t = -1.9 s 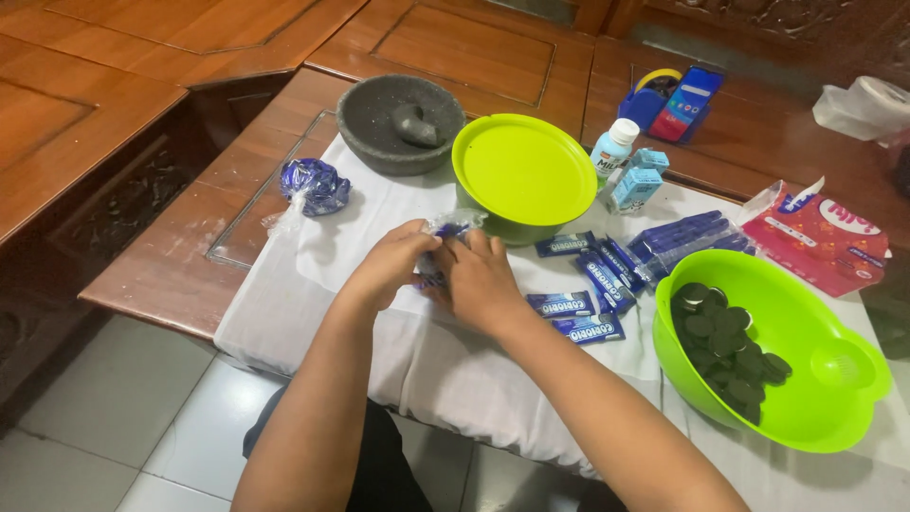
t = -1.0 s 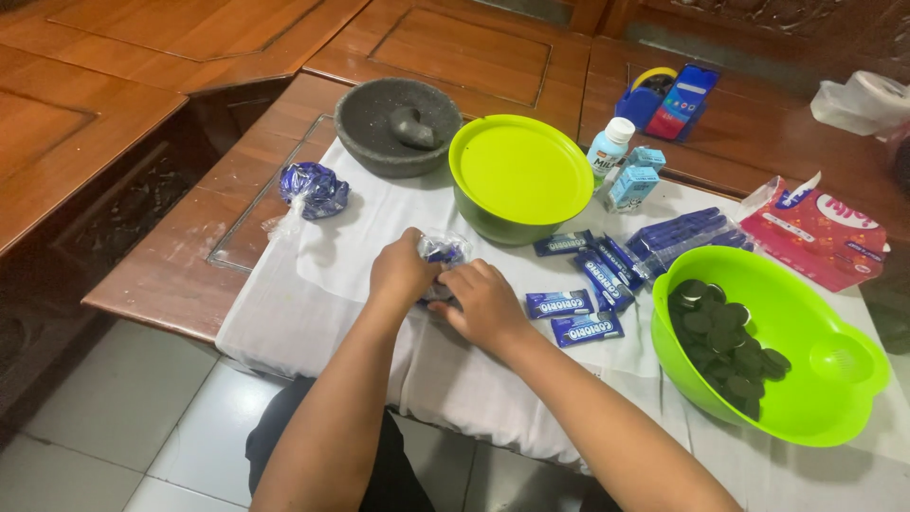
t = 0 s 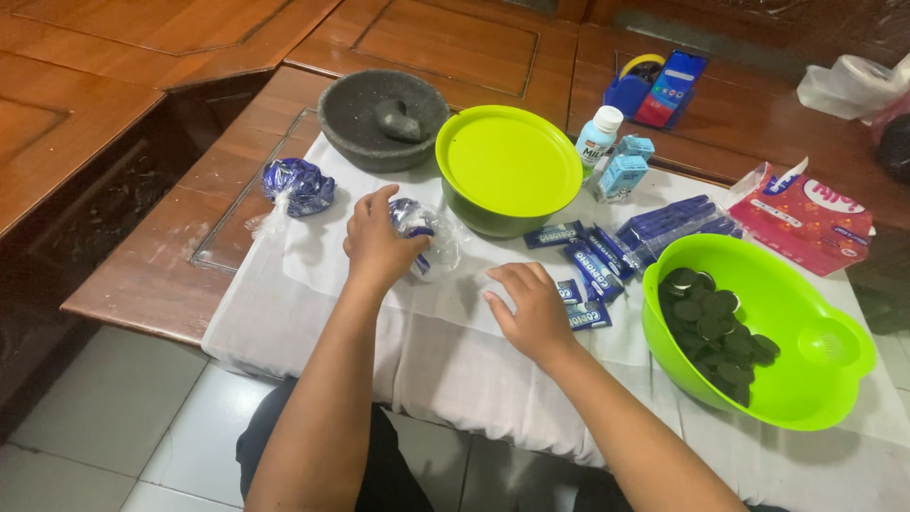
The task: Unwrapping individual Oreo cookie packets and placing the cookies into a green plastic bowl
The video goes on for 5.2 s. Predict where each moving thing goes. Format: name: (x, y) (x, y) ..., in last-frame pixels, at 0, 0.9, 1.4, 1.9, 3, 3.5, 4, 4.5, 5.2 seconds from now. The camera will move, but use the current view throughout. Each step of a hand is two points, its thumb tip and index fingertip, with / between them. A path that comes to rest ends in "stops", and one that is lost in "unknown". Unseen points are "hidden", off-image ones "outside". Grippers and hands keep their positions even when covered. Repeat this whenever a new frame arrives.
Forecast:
blue cookie packet: (566, 293) (537, 299) (559, 273) (735, 301) (757, 299) (759, 297) (770, 308) (768, 330) (624, 287)
left hand: (425, 242)/(395, 190) (517, 278)/(520, 262) (529, 293)/(522, 277) (731, 302)/(743, 256) (733, 236)/(726, 242) (720, 256)/(698, 259) (702, 256)/(689, 268) (789, 289)/(777, 276) (435, 258)/(400, 221)
right hand: (486, 294)/(486, 274) (550, 281)/(533, 287) (598, 269)/(603, 263) (745, 292)/(745, 285) (800, 332)/(799, 340) (891, 305)/(899, 308) (892, 305)/(897, 307) (763, 312)/(775, 306) (650, 273)/(667, 267)

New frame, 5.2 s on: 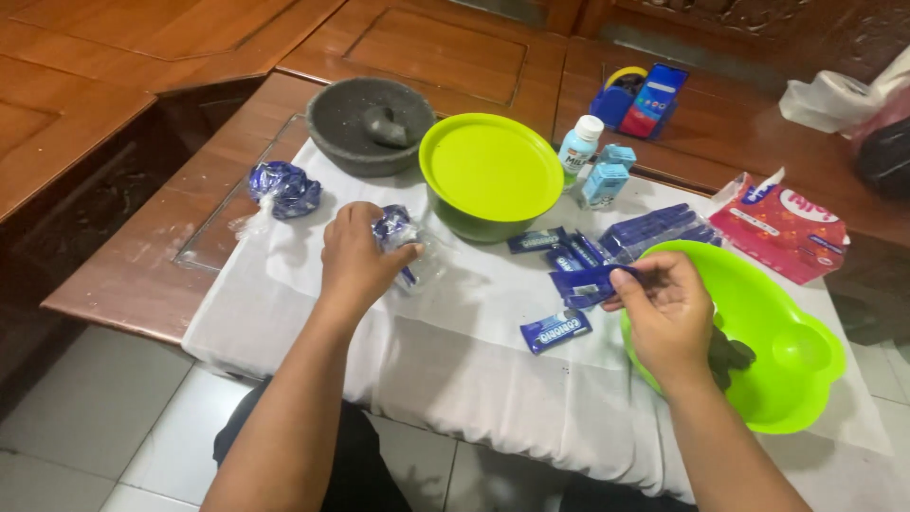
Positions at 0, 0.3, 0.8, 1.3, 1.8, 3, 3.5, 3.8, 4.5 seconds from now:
clear plastic bag of blue wrappers: (402, 242) (405, 236) (415, 233) (381, 228) (373, 207) (377, 225) stops
blue cookie packet: (593, 283) (475, 260) hidden hidden hidden hidden hidden hidden hidden
blue cookie packet: (566, 262) (566, 262) (566, 262) (566, 262) (566, 262) (511, 262) (615, 287) (694, 326) (705, 331)
left hand: (415, 255)/(380, 219) (410, 232)/(396, 244) (396, 211)/(407, 229) (428, 245)/(418, 231) (401, 242)/(407, 229) (478, 265)/(476, 267) (631, 287)/(644, 265) (714, 302)/(724, 300) (736, 276)/(731, 280)
right hand: (621, 271)/(637, 266) (499, 250)/(510, 247) (392, 253)/(389, 255) (397, 278)/(399, 258) (487, 261)/(486, 257) (536, 270)/(541, 261) (646, 287)/(652, 279) (744, 316)/(738, 305) (778, 314)/(765, 317)

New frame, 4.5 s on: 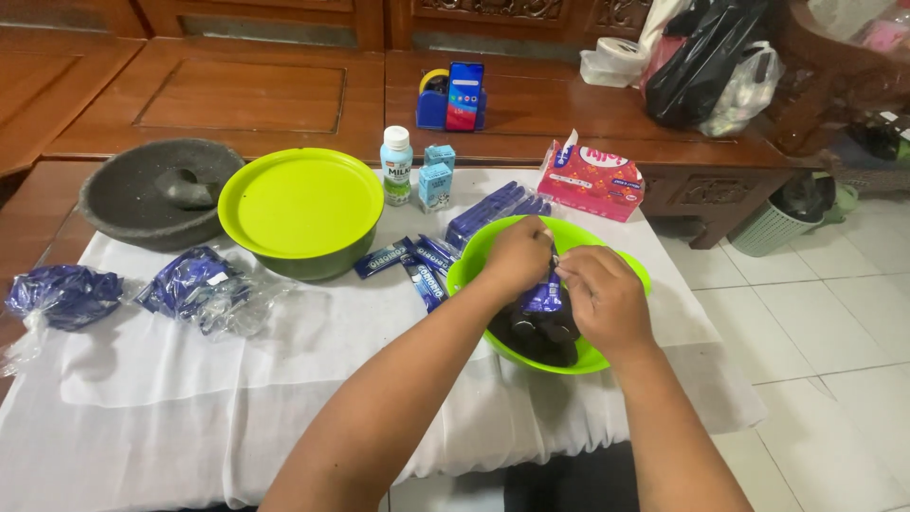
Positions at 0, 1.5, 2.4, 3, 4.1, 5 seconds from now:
clear plastic bag of blue wrappers: (206, 292) (206, 292) (232, 279) (213, 299) (203, 299) (203, 299)
blue cookie packet: (545, 292) (526, 299) (241, 278) hidden hidden hidden
blue cookie packet: (383, 338) (383, 338) (383, 338) (383, 338) (383, 347) (501, 286)
left hand: (549, 237)/(550, 240) (518, 268)/(503, 233) (216, 317)/(203, 272) (233, 319)/(247, 288) (243, 319)/(231, 293) (509, 282)/(516, 251)
right hand: (566, 265)/(559, 271) (535, 282)/(544, 267) (275, 274)/(278, 263) (264, 326)/(269, 337) (412, 334)/(398, 327) (528, 270)/(524, 269)

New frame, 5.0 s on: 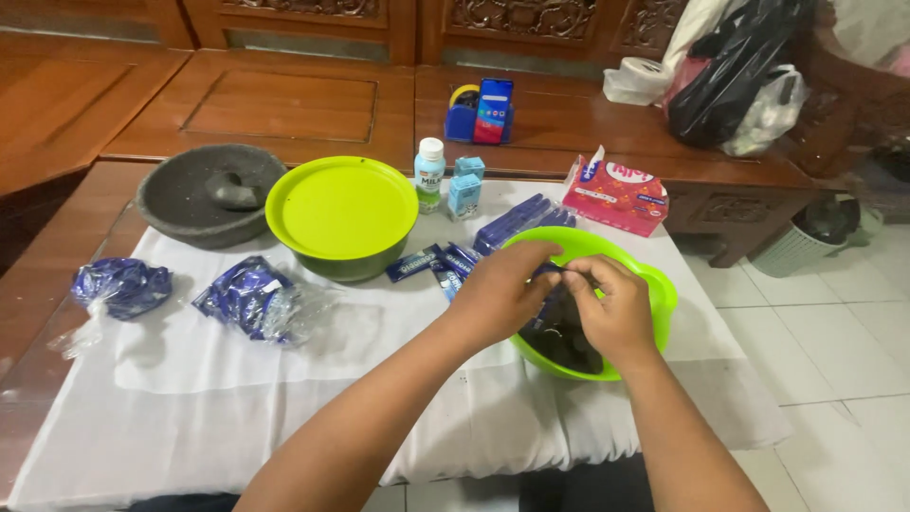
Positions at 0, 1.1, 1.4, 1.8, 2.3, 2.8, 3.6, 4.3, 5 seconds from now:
clear plastic bag of blue wrappers: (259, 299) (259, 299) (259, 299) (259, 299) (259, 299) (267, 277) (235, 303) (252, 293) (213, 292)
blue cookie packet: (547, 284) (585, 268) (591, 280) (579, 307) (520, 292) (286, 285) (280, 301) (275, 315) hidden
left hand: (553, 282)/(560, 252) (546, 244)/(540, 252) (540, 246)/(535, 253) (592, 254)/(601, 228) (349, 309)/(348, 303) (274, 316)/(280, 269) (275, 318)/(286, 274) (270, 316)/(286, 283) (274, 320)/(294, 304)
right hand: (570, 271)/(567, 270) (676, 243)/(671, 246) (667, 251)/(664, 250) (594, 283)/(597, 269) (554, 282)/(562, 272) (325, 279)/(334, 271) (298, 320)/(302, 319) (312, 320)/(303, 311) (353, 307)/(347, 302)

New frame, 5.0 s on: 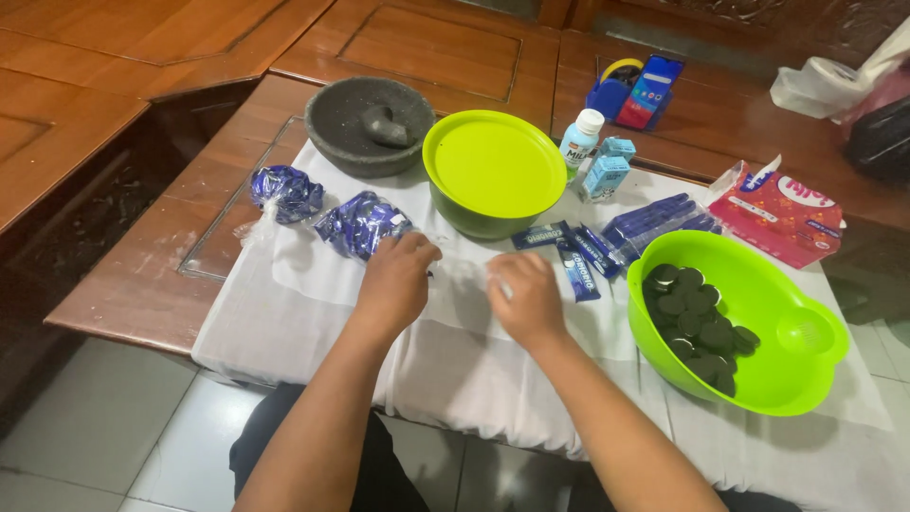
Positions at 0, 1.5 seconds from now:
clear plastic bag of blue wrappers: (367, 229) (394, 244)
blue cookie packet: (579, 274) (617, 281)
left hand: (416, 271)/(437, 261) (613, 278)/(607, 269)
right hand: (491, 278)/(487, 271) (672, 301)/(667, 278)

